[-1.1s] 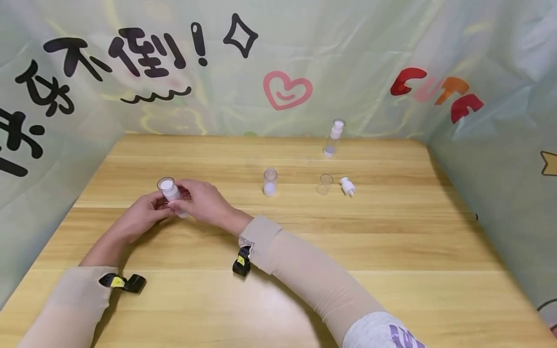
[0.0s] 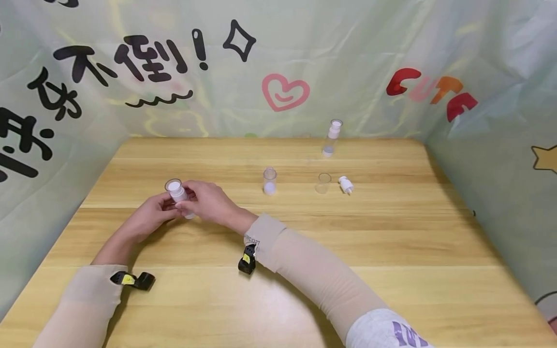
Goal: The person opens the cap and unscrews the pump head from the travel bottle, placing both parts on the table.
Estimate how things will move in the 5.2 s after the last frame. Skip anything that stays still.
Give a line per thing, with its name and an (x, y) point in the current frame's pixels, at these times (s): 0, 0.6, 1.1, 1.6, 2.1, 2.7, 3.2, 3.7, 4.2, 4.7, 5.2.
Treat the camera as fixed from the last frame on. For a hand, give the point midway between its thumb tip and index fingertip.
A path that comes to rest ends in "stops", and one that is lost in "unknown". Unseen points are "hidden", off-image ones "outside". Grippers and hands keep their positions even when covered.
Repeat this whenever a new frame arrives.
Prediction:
clear travel bottle: (184, 206) (187, 207) (193, 208) (201, 209) (207, 209) (217, 210) (226, 210) (236, 211) (246, 210) (257, 212) (266, 212)
clear plastic cap: (175, 188) (178, 188) (185, 189) (193, 190) (201, 192) (212, 192) (222, 192) (232, 194) (245, 193) (255, 194) (265, 195)
white pump head: (177, 191) (181, 192) (186, 193) (195, 194) (202, 196) (214, 196) (223, 196) (233, 197) (245, 197) (256, 198) (265, 199)
left hand: (188, 204) (193, 206) (198, 207) (206, 208) (213, 209) (224, 209) (233, 210) (245, 210) (256, 211) (266, 212) (274, 212)
right hand: (180, 196) (184, 198) (190, 199) (199, 201) (205, 203) (216, 202) (225, 202) (236, 204) (248, 205) (258, 206) (267, 206)

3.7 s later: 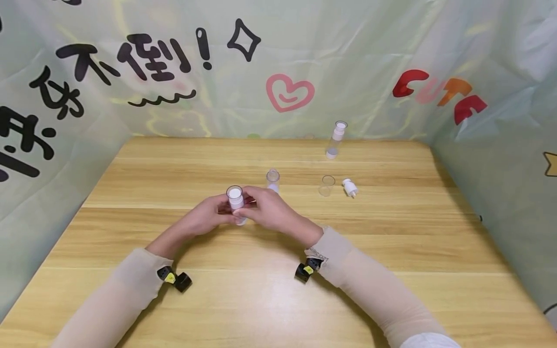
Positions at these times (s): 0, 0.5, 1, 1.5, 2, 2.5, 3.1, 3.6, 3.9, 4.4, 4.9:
clear travel bottle: (238, 213) (249, 213) (260, 214) (269, 215) stops
clear plastic cap: (235, 195) (247, 195) (258, 196) (268, 197) (272, 196) (273, 197) (271, 198) (272, 198) (272, 198) (274, 191) (282, 177)
white pump head: (236, 199) (247, 199) (259, 200) (268, 201) (272, 200) stops
left hand: (248, 212) (259, 213) (269, 214) (277, 215) (280, 214) stops
right hand: (239, 206) (250, 207) (261, 208) (270, 208) (273, 203) (269, 196) (268, 199) (268, 202) (268, 203) (271, 194) (278, 179)

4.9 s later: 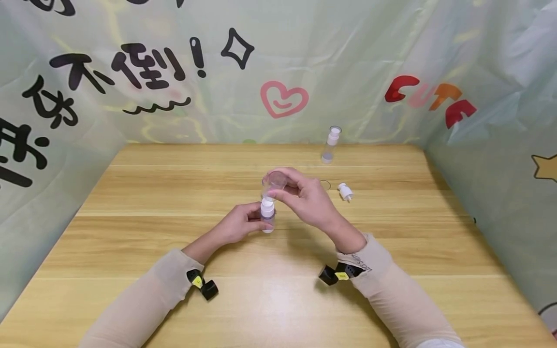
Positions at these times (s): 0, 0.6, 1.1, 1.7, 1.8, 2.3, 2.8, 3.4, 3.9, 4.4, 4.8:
clear plastic cap: (276, 183) (295, 177) (307, 182) (317, 189) (318, 191) (321, 200) (322, 208) (324, 215) (327, 218) stops
right hand: (272, 185) (291, 179) (303, 184) (315, 193) (316, 193) (319, 200) (321, 208) (324, 219) (327, 222) (324, 211) (311, 206)

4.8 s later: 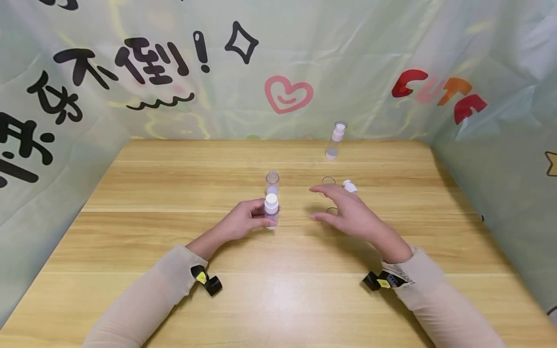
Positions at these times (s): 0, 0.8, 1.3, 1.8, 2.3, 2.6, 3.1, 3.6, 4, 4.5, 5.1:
right hand: (315, 204) (279, 202) (270, 202) (268, 205) (269, 206) (269, 207) (269, 208) (273, 206) (278, 202) (273, 202) (269, 204)

